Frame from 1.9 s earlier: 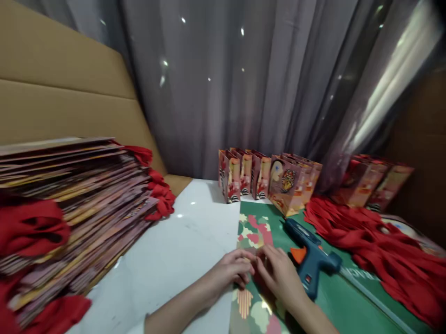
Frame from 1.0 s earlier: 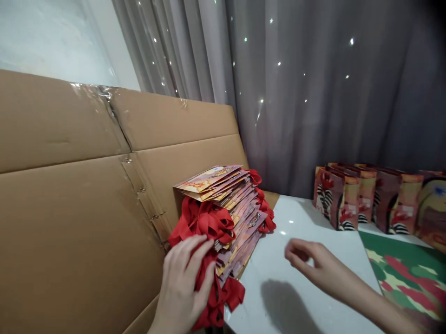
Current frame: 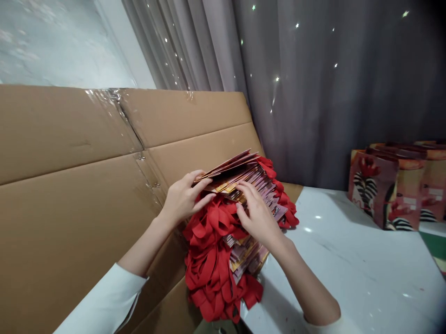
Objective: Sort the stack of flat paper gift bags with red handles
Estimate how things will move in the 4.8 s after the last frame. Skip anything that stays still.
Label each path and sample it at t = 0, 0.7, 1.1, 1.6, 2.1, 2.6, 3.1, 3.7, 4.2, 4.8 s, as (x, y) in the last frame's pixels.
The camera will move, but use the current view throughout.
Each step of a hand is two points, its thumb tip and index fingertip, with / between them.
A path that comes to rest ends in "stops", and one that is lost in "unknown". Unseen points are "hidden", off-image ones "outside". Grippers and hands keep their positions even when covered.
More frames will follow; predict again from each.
left hand: (212, 193)/(210, 180) (218, 192)/(215, 186) (208, 199)/(213, 190) (217, 197)/(220, 187) (212, 190)/(218, 189) (221, 191)/(217, 184) (221, 190)/(217, 185) (225, 191)/(217, 184) (227, 197)/(219, 188) (228, 196)/(219, 187)
right hand: (240, 204)/(234, 186) (238, 209)/(231, 186) (238, 209)/(235, 187) (239, 209)/(233, 188) (239, 209)/(233, 188) (239, 209)/(235, 185) (243, 207)/(238, 188) (247, 206)/(242, 191) (247, 213)/(241, 193) (247, 216)/(241, 195)

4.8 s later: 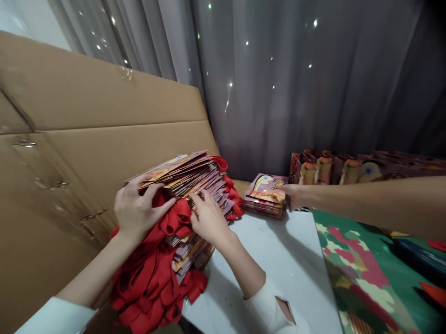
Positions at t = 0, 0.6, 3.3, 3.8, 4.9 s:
left hand: (173, 195)/(162, 185) (168, 186)/(157, 180) (299, 249)/(305, 248) (272, 263)/(276, 256) (208, 256)/(195, 257)
right hand: (194, 213)/(189, 193) (202, 206)/(197, 191) unknown

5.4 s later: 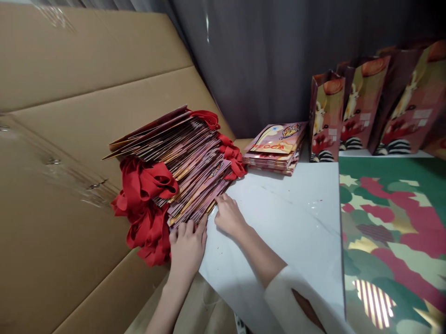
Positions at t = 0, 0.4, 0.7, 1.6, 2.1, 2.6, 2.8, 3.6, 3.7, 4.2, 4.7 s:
left hand: (203, 227)/(205, 215) (204, 227)/(200, 211) (204, 226)/(200, 209) (203, 227)/(193, 209) (203, 224)/(184, 207) (202, 225)/(184, 205) (194, 218)/(177, 199) (179, 199)/(172, 185) (183, 193)/(176, 178) (180, 183)/(169, 169) (179, 185)/(167, 171)
right hand: (219, 213)/(214, 202) (223, 204)/(216, 200) stops

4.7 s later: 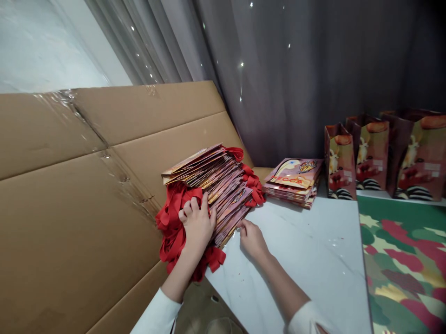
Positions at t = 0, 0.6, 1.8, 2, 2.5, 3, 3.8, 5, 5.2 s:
left hand: (212, 207)/(204, 194) (205, 208)/(194, 200) (194, 209)/(187, 197) (193, 206)/(190, 196) (202, 199)/(199, 187) (204, 201)/(197, 188) (196, 200)/(184, 186) (180, 177)/(179, 172) (181, 176)/(178, 170)

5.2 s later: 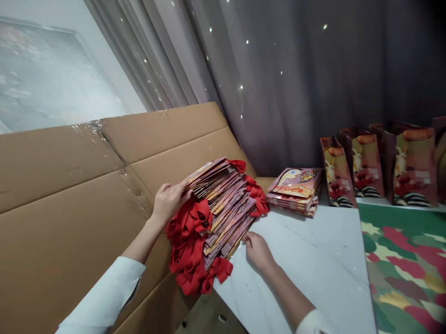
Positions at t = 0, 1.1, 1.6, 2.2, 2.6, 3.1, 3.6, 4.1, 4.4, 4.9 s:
small bunch of flat MECCA gift bags with red handles: (202, 172) (207, 168) (206, 197) (293, 275) (294, 279) (296, 277) stops
left hand: (191, 190)/(188, 184) (189, 187)/(195, 184) (198, 239)/(203, 237) (242, 317)/(252, 306) (191, 208)/(195, 199) (193, 208)/(192, 193) (195, 216)/(197, 200) (201, 212)/(205, 201) (205, 217)/(210, 205) (210, 223)/(213, 209)
right hand: (251, 244)/(244, 244) (251, 244)/(244, 244) (237, 194)/(231, 202) (304, 265)/(302, 261) (311, 274)/(318, 273) (314, 272)/(328, 273) (314, 271)/(327, 271) (315, 271)/(326, 267) stops

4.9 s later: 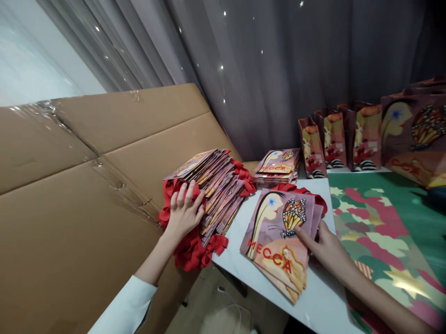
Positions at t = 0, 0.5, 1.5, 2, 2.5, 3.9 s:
left hand: (203, 205)/(205, 192) (200, 215)/(204, 204) (206, 230)/(211, 216) (206, 233)/(211, 220) (209, 236)/(215, 223) (222, 238)/(225, 225)

